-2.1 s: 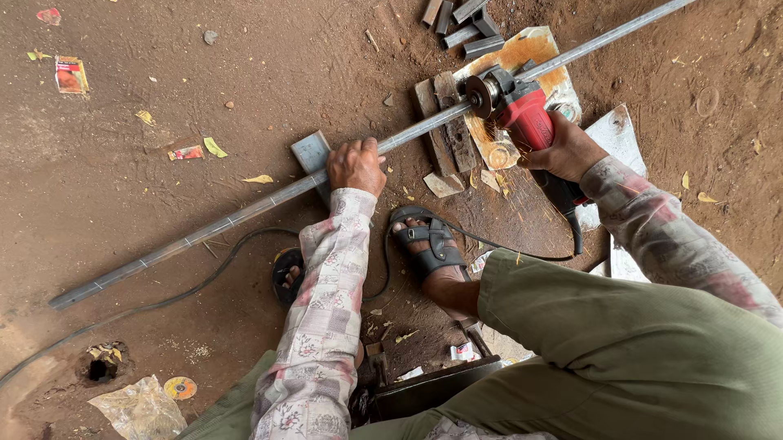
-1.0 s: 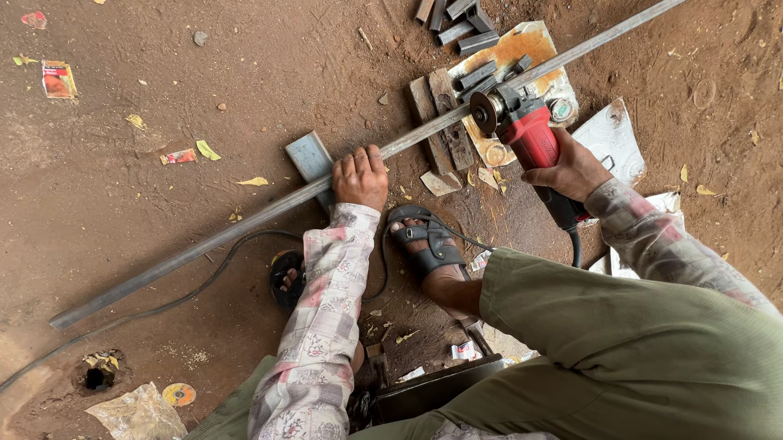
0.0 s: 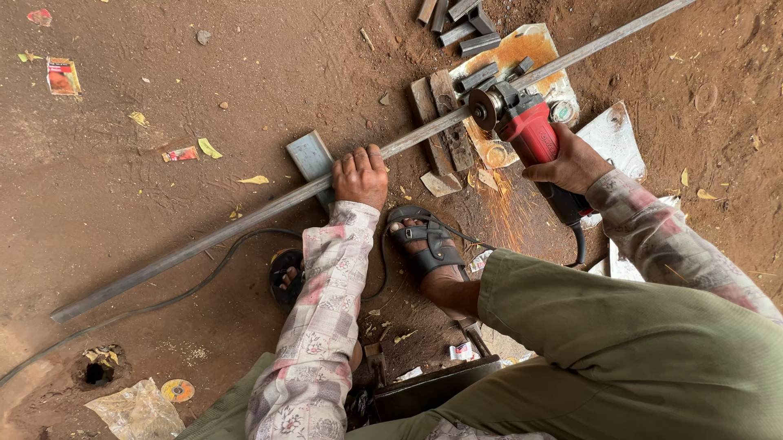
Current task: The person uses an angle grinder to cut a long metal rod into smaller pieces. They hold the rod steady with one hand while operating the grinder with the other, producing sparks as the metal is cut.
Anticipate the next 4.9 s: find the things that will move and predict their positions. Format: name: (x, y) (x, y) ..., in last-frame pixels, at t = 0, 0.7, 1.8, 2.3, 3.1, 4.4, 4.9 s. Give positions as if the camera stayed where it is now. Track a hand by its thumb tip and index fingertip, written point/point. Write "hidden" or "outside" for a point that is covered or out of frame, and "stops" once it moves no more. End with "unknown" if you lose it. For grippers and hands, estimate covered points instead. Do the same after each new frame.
long square metal rod with chalk marks: (374, 155) (376, 152) (379, 154) (383, 152) (385, 149) (389, 152) (398, 150)

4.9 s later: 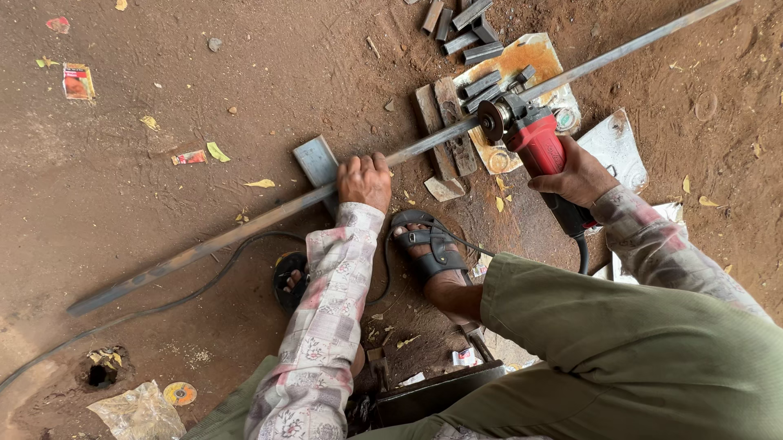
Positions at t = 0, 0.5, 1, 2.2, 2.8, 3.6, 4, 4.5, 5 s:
red angle grinder: (541, 152) (541, 151) (539, 148) (539, 146) (600, 117) (663, 116) (643, 105) (617, 121) (569, 141)
long square metal rod with chalk marks: (401, 155) (409, 151) (410, 149) (412, 145) (297, 199) (283, 206) (340, 178) (369, 150) (358, 148)
left hand: (376, 164)/(375, 152) (379, 164)/(374, 150) (377, 166)/(374, 152) (376, 163)/(373, 151) (403, 168)/(392, 151) (489, 163)/(485, 142) (386, 153)/(388, 146) (390, 134)/(386, 129) (386, 161)/(379, 149)
right hand: (531, 188)/(545, 145) (529, 187)/(544, 143) (530, 184)/(545, 139) (529, 183)/(547, 135) (588, 144)/(582, 131) (652, 143)/(637, 137) (633, 132)/(625, 117) (602, 152)/(607, 126) (560, 174)/(571, 140)

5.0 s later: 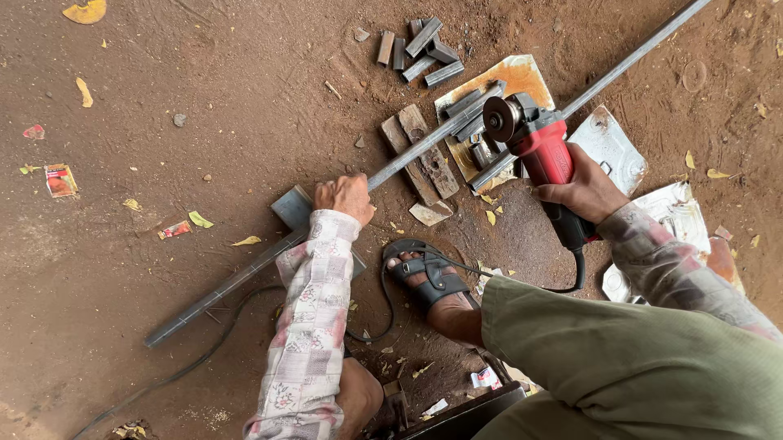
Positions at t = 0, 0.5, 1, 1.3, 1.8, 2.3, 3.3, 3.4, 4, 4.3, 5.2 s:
red angle grinder: (546, 158) (531, 143) (523, 143) (523, 140) (524, 135) (521, 130) (525, 130) (525, 129) (524, 129) (524, 129) (533, 144)
long square metal rod with chalk marks: (330, 208) (314, 212) (312, 211) (312, 212) (311, 212) (308, 213) (305, 212) (305, 211) (304, 210) (305, 210) (310, 221)
left hand: (365, 207)/(357, 197) (356, 185)/(351, 174) (359, 182)/(353, 172) (357, 181)/(351, 172) (356, 179)/(350, 168) (357, 179)/(352, 168) (359, 180)/(353, 172) (360, 181)/(353, 170) (361, 176)/(355, 168) (363, 176)/(357, 170) (364, 186)/(358, 175)
right hand: (540, 195)/(549, 154) (525, 182)/(538, 133) (516, 182)/(529, 134) (516, 181)/(531, 131) (522, 176)/(529, 131) (517, 172)/(526, 126) (522, 169)/(528, 131) (520, 169)/(528, 130) (520, 169)/(528, 132) (519, 170)/(527, 130) (527, 181)/(536, 133)

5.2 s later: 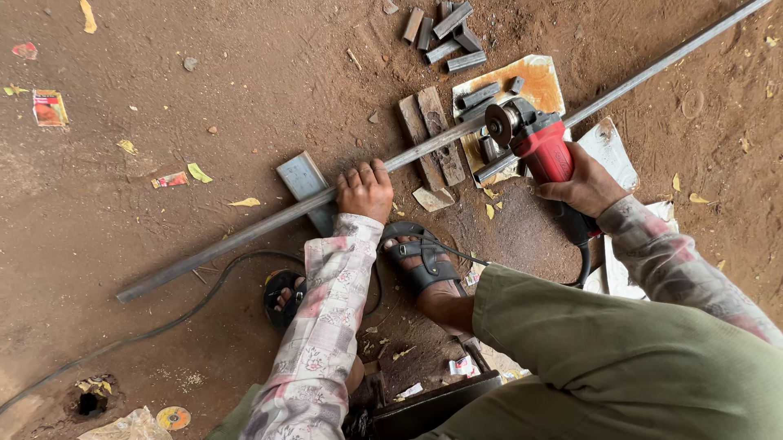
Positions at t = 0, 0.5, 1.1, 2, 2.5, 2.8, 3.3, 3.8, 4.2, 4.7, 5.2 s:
red angle grinder: (548, 158) (547, 158) (544, 148) (548, 147) (547, 146) (547, 149) (555, 142) (555, 144) (545, 146) (545, 137) (544, 131)
right hand: (538, 193)/(552, 148) (540, 194)/(557, 148) (535, 184)/(548, 147) (537, 186)/(550, 146) (538, 186)/(553, 146) (536, 187)/(551, 146) (545, 174)/(552, 135) (544, 183)/(556, 136) (534, 181)/(548, 137) (538, 176)/(548, 136) (536, 171)/(548, 130)

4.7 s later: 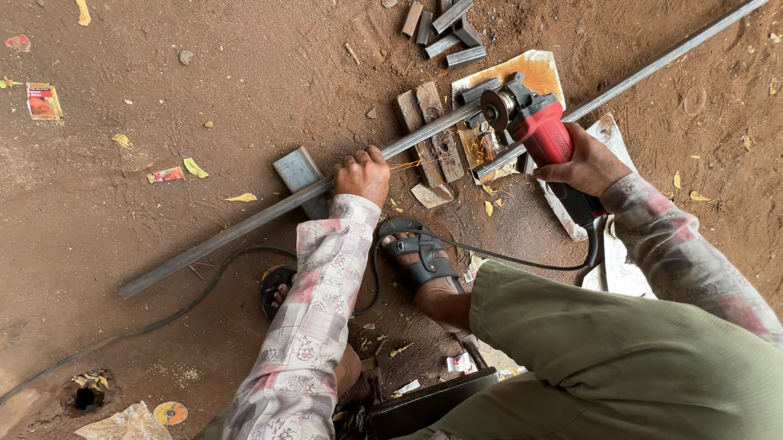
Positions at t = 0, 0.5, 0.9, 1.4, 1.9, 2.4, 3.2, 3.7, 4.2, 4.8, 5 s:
red angle grinder: (546, 138) (544, 132) (541, 128) (544, 132) (543, 131) (540, 129) (551, 162) (546, 155) stops
left hand: (372, 160)/(365, 153) (373, 160)/(365, 153) (371, 156)/(364, 158) (371, 157)/(365, 155) (373, 157)/(366, 155) (374, 156)/(369, 155) (367, 176)/(362, 173) stops
right hand: (538, 177)/(549, 137) (537, 172)/(548, 131) (532, 168)/(545, 126) (535, 173)/(547, 133) (535, 170)/(548, 128) (530, 170)/(546, 125) (539, 199)/(555, 154) (534, 192)/(554, 147) (536, 183)/(550, 143) stops

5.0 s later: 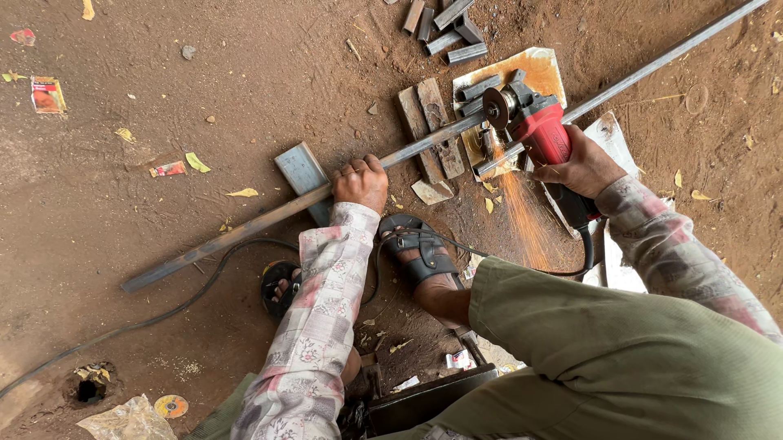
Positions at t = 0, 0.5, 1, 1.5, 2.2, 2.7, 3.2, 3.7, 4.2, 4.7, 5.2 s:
red angle grinder: (546, 139) (549, 149) (585, 141) (561, 152) (553, 162) (544, 150) (545, 139) (542, 132) (542, 131) (544, 133) (548, 132)
long square metal rod with chalk marks: (322, 192) (322, 191) (337, 192) (339, 176) (342, 178) (337, 177) (337, 175) (336, 173) stops
left hand: (369, 168)/(363, 163) (370, 166)/(364, 162) (383, 160)/(380, 139) (375, 169)/(379, 155) (374, 170)/(370, 155) (375, 160)/(372, 150) (372, 157)/(373, 142) (375, 157)/(370, 147) (372, 157)/(371, 142) stops
right hand: (533, 176)/(548, 135) (540, 184)/(550, 146) (572, 173)/(582, 134) (550, 189)/(559, 146) (540, 198)/(555, 156) (534, 187)/(551, 141) (536, 177)/(549, 135) (532, 170)/(545, 128) stops

